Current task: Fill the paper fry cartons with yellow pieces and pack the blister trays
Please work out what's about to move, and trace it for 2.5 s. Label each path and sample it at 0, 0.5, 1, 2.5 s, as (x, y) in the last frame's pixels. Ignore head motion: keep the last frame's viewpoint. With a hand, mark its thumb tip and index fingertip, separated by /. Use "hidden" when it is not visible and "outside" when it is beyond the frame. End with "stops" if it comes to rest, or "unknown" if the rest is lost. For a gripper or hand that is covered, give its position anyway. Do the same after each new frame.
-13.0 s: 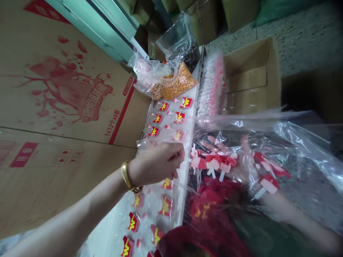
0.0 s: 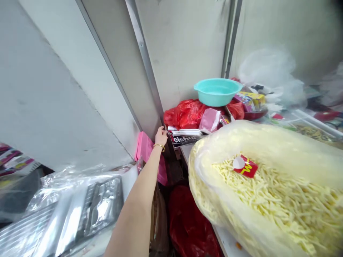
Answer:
red-handled scissors: hidden hidden (158, 149) outside
left hand: (166, 132)/(165, 128) (174, 127)/(172, 124) (149, 140)/(143, 133) unknown

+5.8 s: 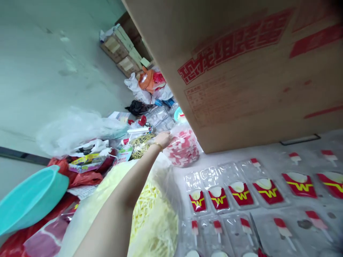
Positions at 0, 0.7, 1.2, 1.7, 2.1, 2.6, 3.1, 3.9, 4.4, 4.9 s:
full clear bag of red-and-white pieces: (182, 146) (178, 151) (174, 154) (174, 154) (171, 155) (172, 158) (175, 155) (177, 155) (172, 157) (171, 160)
red-handled scissors: hidden (177, 156) (166, 139) (163, 132) (161, 135) (157, 142) (209, 177) (207, 155) (200, 152) (190, 150)
left hand: (175, 138)/(170, 141) (172, 148)/(170, 148) (166, 183)/(161, 178) (113, 209)/(108, 202) (164, 146)/(162, 145) (159, 148)/(157, 147) (176, 138)/(173, 131) (182, 138)/(181, 129) (170, 142)/(167, 147) (171, 146)/(167, 151)

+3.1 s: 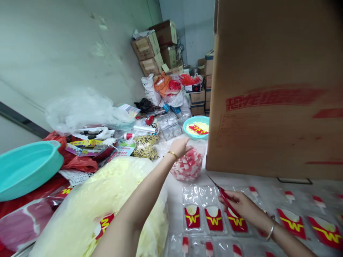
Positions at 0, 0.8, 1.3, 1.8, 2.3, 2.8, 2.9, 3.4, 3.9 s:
red-handled scissors: (222, 193) (222, 171) (216, 167) (205, 163) (201, 163) (198, 159) (193, 158) (179, 153) (176, 153)
clear plastic bag-top strip: hidden hidden hidden hidden hidden hidden hidden (172, 118) (155, 126)
left hand: (193, 148)/(190, 140) (199, 149)/(198, 141) (189, 151)/(184, 154) (191, 155)/(184, 158) (190, 153)/(183, 157) (188, 145)/(185, 151) (187, 144)/(184, 151) (171, 119)/(173, 126) (147, 117)/(151, 124)
right hand: (221, 198)/(225, 206) (230, 177)/(224, 173) (214, 181)/(221, 164) (201, 169)/(210, 158) (199, 162)/(204, 159) (195, 160)/(200, 156) (189, 161)/(198, 154) (177, 160)/(185, 153) (173, 159)/(181, 152)

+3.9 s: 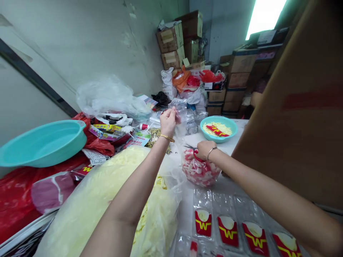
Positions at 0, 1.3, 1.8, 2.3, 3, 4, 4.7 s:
red-handled scissors: (195, 151) (185, 149) (189, 149) (203, 140) (202, 184) (185, 165) (181, 160)
clear plastic bag-top strip: (180, 118) (146, 107) (50, 69) (122, 161) (174, 157) (171, 166) hidden
left hand: (174, 106)/(176, 115) (137, 99)/(144, 106) (0, 40)/(47, 56) (119, 149)/(124, 142) (184, 146)/(179, 146) (179, 153)/(174, 156) unknown
right hand: (192, 156)/(200, 151) (180, 157)/(193, 150) (182, 155)/(194, 149) (193, 143)/(204, 150) (207, 176)/(191, 196) (190, 155)/(183, 170) (188, 151)/(174, 166)

